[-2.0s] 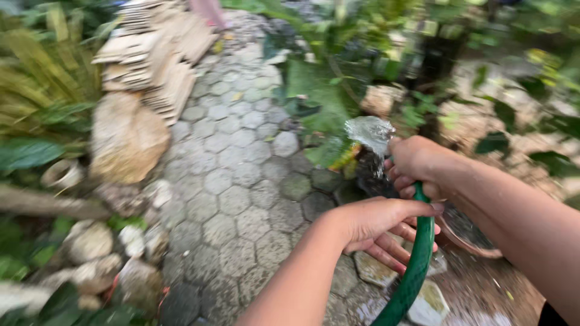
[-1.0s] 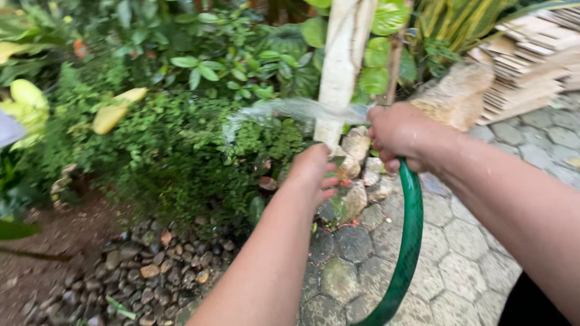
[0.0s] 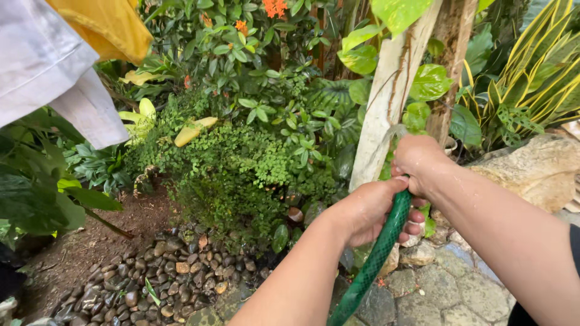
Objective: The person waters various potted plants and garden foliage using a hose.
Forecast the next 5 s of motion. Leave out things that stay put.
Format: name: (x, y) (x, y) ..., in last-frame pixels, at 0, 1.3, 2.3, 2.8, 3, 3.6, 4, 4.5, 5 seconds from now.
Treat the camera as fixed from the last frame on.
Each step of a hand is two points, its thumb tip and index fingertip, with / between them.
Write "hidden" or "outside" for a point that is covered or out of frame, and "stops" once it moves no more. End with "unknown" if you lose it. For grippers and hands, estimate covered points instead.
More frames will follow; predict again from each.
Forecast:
green garden hose: (381, 252) (408, 218) (359, 209) (325, 161) (310, 146) (320, 137) (325, 145) (307, 158) (294, 163)
left hand: (405, 182)/(419, 205) (364, 157)/(371, 165) (300, 149)/(305, 156) (258, 129)/(261, 135) (242, 108)/(248, 116) (238, 114)/(240, 120) (260, 133)/(263, 138) (251, 138)/(255, 143) (243, 134)/(249, 139)
right hand: (402, 147)/(397, 152) (367, 121)/(373, 143) (324, 127)/(327, 148) (282, 100)/(288, 116) (270, 87)/(277, 104) (285, 97)/(294, 110) (300, 100)/(304, 116) (284, 106)/(287, 124) (269, 105)/(270, 122)

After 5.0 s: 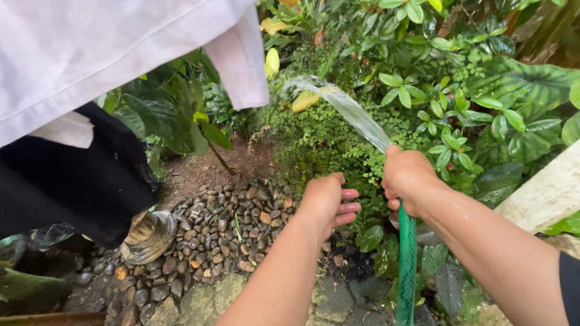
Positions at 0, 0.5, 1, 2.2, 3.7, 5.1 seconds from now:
green garden hose: (407, 258) (386, 265) (377, 264) (383, 274) outside outside
left hand: (338, 177)/(344, 181) (343, 175)/(351, 180) (335, 188)/(341, 194) (350, 193)/(354, 197) outside outside
right hand: (393, 146)/(387, 174) (381, 158)/(375, 183) (381, 175)/(370, 194) (382, 187)/(374, 212) outside unknown

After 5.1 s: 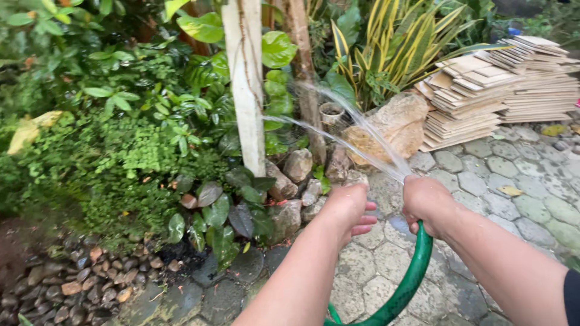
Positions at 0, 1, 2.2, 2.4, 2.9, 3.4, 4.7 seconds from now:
green garden hose: (411, 279) (458, 246) (459, 201) (445, 219) (439, 186) (428, 132) (447, 218)
left hand: (365, 185)/(368, 193) (475, 147)/(516, 173) (432, 118)/(482, 141) (424, 119)/(466, 152) (414, 121)/(465, 143) (419, 115)/(445, 156) (414, 122)/(451, 164)
right hand: (407, 189)/(401, 197) (480, 129)/(463, 152) (445, 97)/(433, 127) (435, 98)/(435, 124) (416, 92)/(413, 113) (406, 81)/(406, 109) (414, 108)/(418, 130)

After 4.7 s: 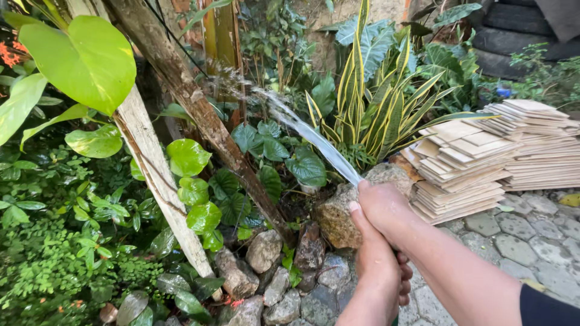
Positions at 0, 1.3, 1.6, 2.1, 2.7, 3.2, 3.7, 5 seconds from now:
green garden hose: (395, 319) (419, 275) (420, 280) (427, 290) (422, 298) (419, 297) (417, 297) (436, 320)
left hand: (353, 207)/(391, 257) (378, 226)/(416, 283) (379, 231)/(417, 290) (394, 172)/(403, 200) (419, 197)/(418, 226) (419, 199)/(417, 230) (415, 204)/(415, 222) (400, 228)/(414, 260)
right hand: (365, 183)/(372, 204) (393, 205)/(395, 227) (396, 209)/(396, 232) (388, 196)/(387, 219) (387, 198)/(385, 221) (392, 198)/(389, 219) (389, 204)/(386, 225) (385, 244)/(382, 260)

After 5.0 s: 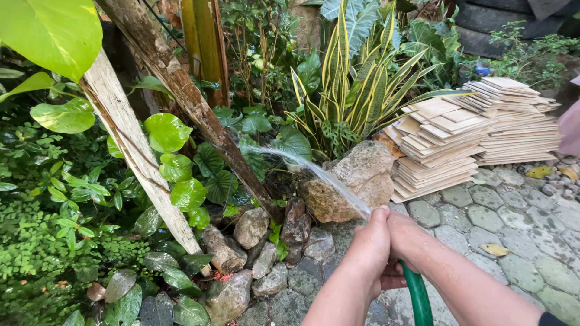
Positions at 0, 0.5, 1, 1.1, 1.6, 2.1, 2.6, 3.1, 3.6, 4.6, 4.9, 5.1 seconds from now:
green garden hose: (418, 292) (426, 294) (442, 295) (445, 296) (453, 285) (458, 280) (470, 281) (488, 281) (524, 291) (553, 251) (546, 242) (528, 223)
left hand: (383, 207)/(396, 237) (413, 204)/(423, 233) (437, 204)/(446, 234) (442, 203)/(449, 233) (455, 194)/(463, 220) (459, 192)/(461, 215) (471, 190)/(457, 205) (500, 189)/(502, 214) (546, 198)/(541, 224) (528, 127)/outside (517, 120)/outside (517, 101)/(572, 158)
right hand: (369, 224)/(366, 239) (397, 209)/(393, 229) (418, 208)/(408, 227) (423, 210)/(412, 225) (436, 193)/(420, 213) (440, 194)/(424, 215) (446, 184)/(426, 212) (478, 191)/(459, 210) (515, 200)/(494, 219) (548, 124)/(528, 167) (536, 122)/(524, 158) (526, 102)/(532, 149)

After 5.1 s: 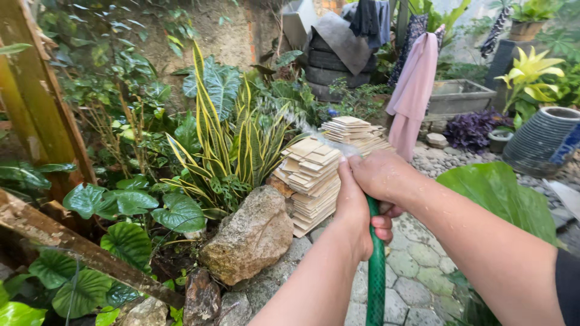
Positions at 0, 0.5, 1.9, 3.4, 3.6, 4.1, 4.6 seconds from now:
green garden hose: (376, 258) (227, 258) (214, 260) (290, 300) (299, 299) (276, 293) (236, 275)
left hand: (339, 154)/(384, 196) (191, 165)/(240, 189) (202, 188)/(202, 202) (286, 205)/(292, 220) (298, 205)/(306, 219) (220, 182)/(239, 191) (210, 159)/(214, 163)
right hand: (351, 153)/(368, 189) (305, 174)/(317, 163) (255, 208)/(266, 209) (280, 256)/(285, 210) (296, 255)/(302, 212) (238, 206)/(246, 221) (209, 181)/(222, 193)

